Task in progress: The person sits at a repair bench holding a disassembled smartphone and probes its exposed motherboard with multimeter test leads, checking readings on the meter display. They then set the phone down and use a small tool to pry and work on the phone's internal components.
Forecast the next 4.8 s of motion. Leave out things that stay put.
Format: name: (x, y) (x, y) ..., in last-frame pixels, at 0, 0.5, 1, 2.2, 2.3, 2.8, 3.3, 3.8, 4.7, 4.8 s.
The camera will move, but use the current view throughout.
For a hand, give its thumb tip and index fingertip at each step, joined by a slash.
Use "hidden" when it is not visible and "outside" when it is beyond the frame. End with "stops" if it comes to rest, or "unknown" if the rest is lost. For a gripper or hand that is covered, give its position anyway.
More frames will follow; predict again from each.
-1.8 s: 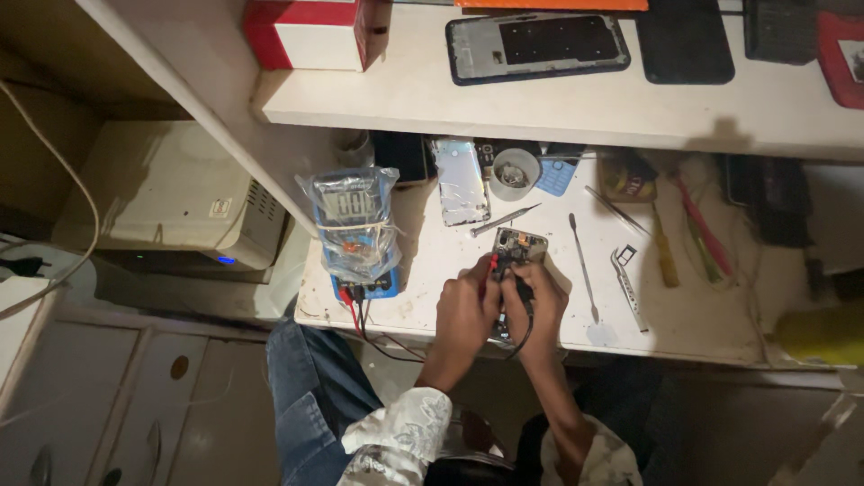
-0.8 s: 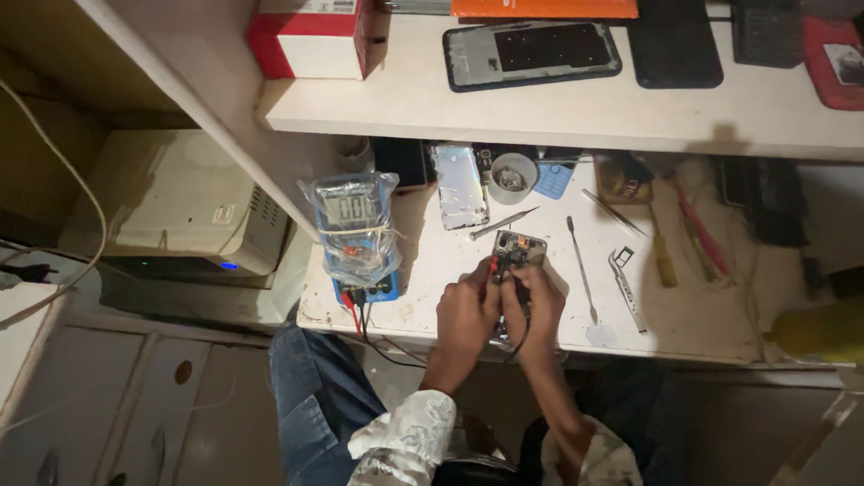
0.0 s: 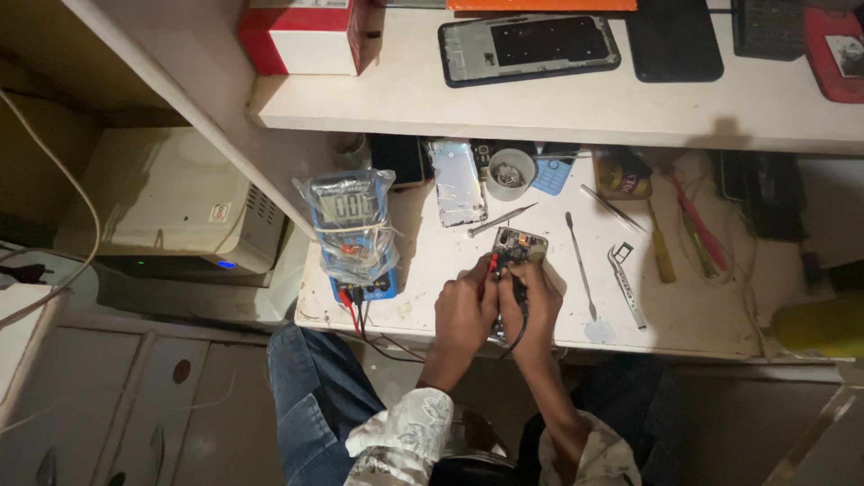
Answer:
red multimeter probe: (490, 267) (491, 266) (491, 264) (494, 265) (494, 264) (494, 262) (477, 277) (409, 262) (505, 270) (504, 269)
black multimeter probe: (517, 286) (517, 286) (515, 286) (518, 287) (518, 287) (517, 286) (517, 287) (524, 286) (543, 295) (543, 296)
left hand: (491, 278)/(490, 253) (490, 278)/(491, 252) (490, 279)/(492, 256) (491, 280)/(490, 254) (491, 280)/(490, 256) (490, 279)/(491, 254) (470, 283)/(490, 269) (426, 245)/(425, 256) (504, 280)/(499, 276) (504, 279)/(499, 275)
right hand: (505, 273)/(508, 276) (503, 273)/(508, 272) (502, 274)/(509, 272) (506, 274)/(512, 276) (506, 273)/(512, 276) (504, 276)/(510, 273) (505, 273)/(512, 271) (512, 271)/(516, 271) (532, 275)/(535, 274) (535, 282)/(537, 279)

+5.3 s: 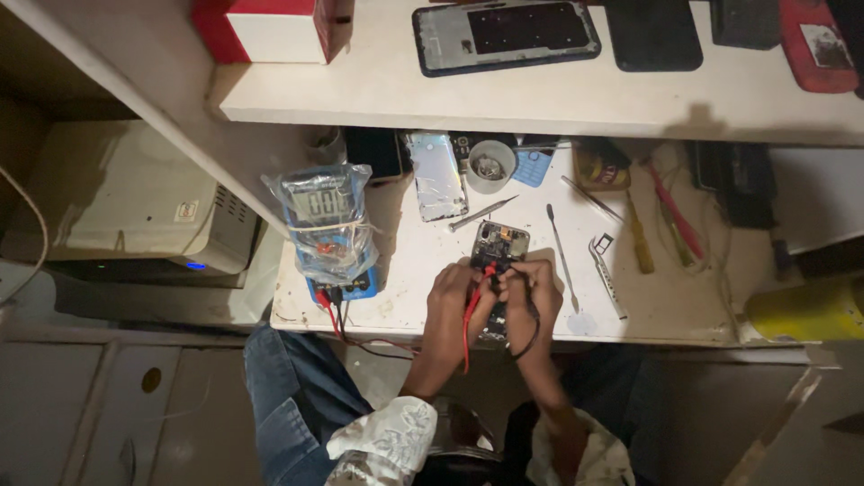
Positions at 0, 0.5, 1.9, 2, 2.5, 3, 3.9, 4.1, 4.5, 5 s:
red multimeter probe: (487, 274) (486, 271) (485, 270) (485, 271) (489, 268) (488, 268) (490, 258) (485, 256) (484, 265) (482, 266)
left hand: (488, 285)/(478, 280) (484, 283)/(481, 279) (484, 289)/(478, 285) (483, 289)/(479, 284) (486, 284)/(482, 273) (483, 284)/(482, 277) (486, 272)/(483, 264) (485, 268)/(480, 264) (483, 277)/(478, 274) (482, 282)/(476, 276)

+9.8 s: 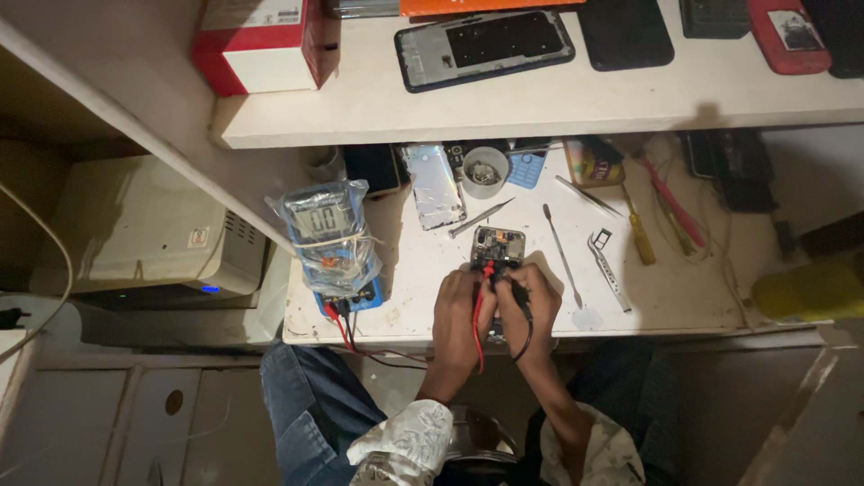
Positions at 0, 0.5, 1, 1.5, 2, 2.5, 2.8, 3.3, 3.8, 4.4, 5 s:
red multimeter probe: (487, 271) (487, 272) (488, 272) (487, 271) (487, 272) (487, 273) (487, 273) (487, 272) (405, 353) (331, 271) (341, 265)
left hand: (488, 286)/(481, 278) (487, 286)/(482, 282) (487, 288)/(482, 281) (487, 287)/(480, 281) (487, 287)/(482, 284) (491, 287)/(481, 278) (489, 286)/(480, 284) (487, 290)/(480, 282) (364, 332)/(380, 320) (348, 263)/(342, 290) (357, 264)/(347, 271)
right hand: (501, 278)/(505, 280) (500, 279)/(506, 281) (500, 277)/(506, 283) (502, 278)/(508, 281) (500, 278)/(504, 283) (502, 278)/(509, 280) (500, 276)/(506, 284) (501, 276)/(507, 285) (522, 272)/(514, 277) stops

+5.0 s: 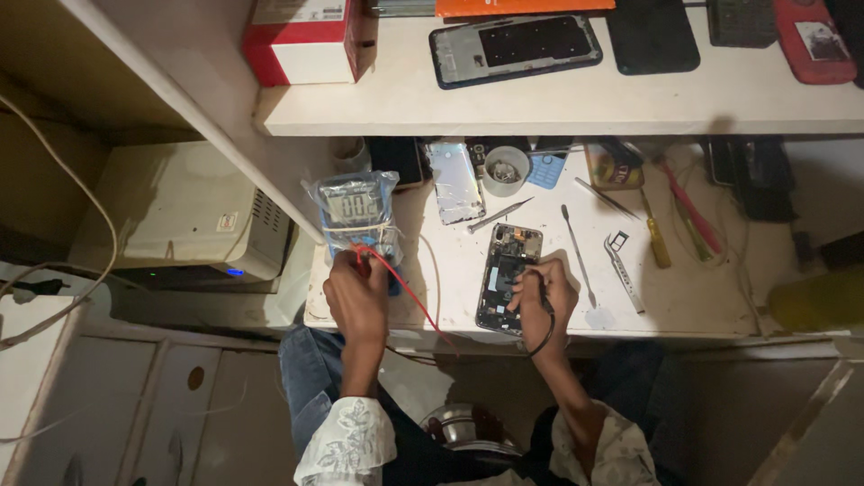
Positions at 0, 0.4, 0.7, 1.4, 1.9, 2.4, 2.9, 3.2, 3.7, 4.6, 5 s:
red multimeter probe: (359, 257) (361, 254) (361, 261) (404, 271) (488, 257) (486, 270) (490, 267) stops
left hand: (375, 256)/(365, 262) (378, 257)/(363, 258) (371, 256)/(362, 265) (404, 282)/(394, 294) (487, 276)/(486, 257) (483, 288)/(484, 269) stops

